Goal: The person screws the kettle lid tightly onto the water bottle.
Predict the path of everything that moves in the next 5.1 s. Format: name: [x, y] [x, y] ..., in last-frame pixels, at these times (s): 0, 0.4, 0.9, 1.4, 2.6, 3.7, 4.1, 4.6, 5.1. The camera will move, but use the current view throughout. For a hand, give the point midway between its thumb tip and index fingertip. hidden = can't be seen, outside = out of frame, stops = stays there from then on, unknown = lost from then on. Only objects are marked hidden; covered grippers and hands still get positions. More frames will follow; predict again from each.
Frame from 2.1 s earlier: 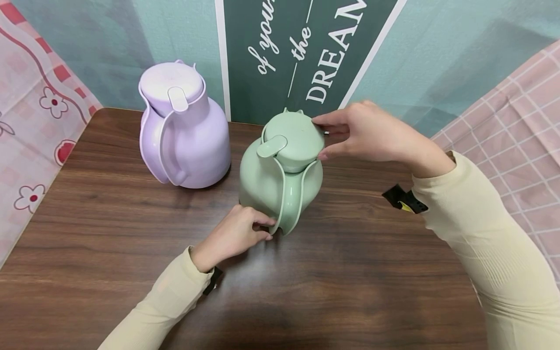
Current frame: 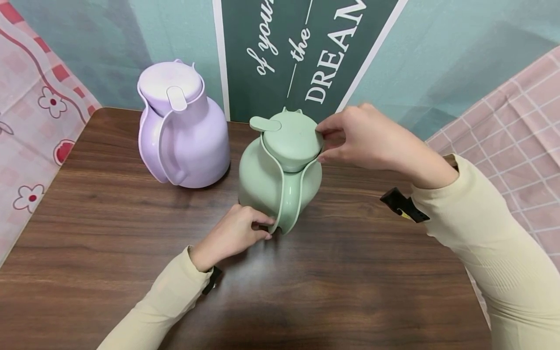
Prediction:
green kettle lid: [291, 136] [291, 136] [294, 144] [291, 151] [292, 134] [292, 146] [293, 146] [294, 141] [294, 141]
right hand: [322, 149] [320, 136] [319, 144] [317, 157] [316, 134] [314, 147] [316, 144] [318, 145] [319, 150]

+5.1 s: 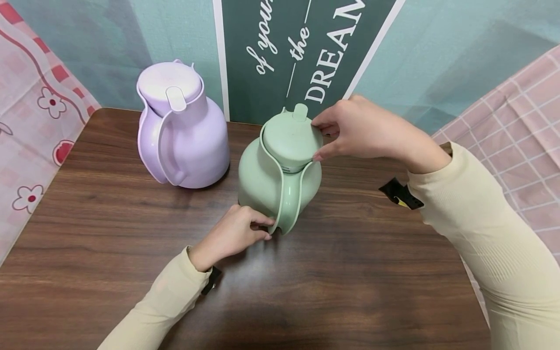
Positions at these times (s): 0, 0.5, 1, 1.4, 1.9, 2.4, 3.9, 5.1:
right hand: [316, 145] [317, 146] [317, 145] [324, 155] [323, 148] [324, 131] [325, 151] [320, 151]

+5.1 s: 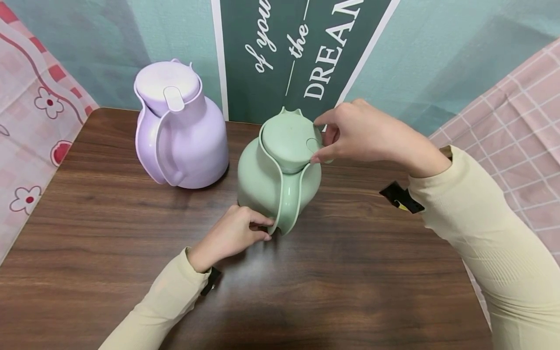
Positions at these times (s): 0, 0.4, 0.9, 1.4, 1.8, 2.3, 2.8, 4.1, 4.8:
right hand: [320, 149] [314, 138] [313, 138] [312, 141] [313, 141] [314, 141] [313, 142] [322, 155] [323, 153]

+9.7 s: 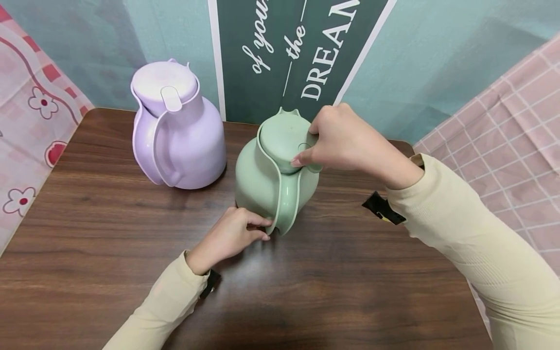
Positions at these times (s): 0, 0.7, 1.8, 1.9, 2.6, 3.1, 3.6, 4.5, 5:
green thermos kettle: [277, 177] [278, 177] [277, 177] [277, 177] [277, 178] [277, 178] [277, 178] [275, 175] [266, 167]
left hand: [276, 233] [277, 233] [277, 232] [277, 232] [278, 231] [278, 232] [277, 232] [276, 231] [266, 223]
right hand: [316, 158] [311, 151] [319, 189] [319, 194] [312, 208] [306, 211] [304, 212] [298, 208] [291, 203]

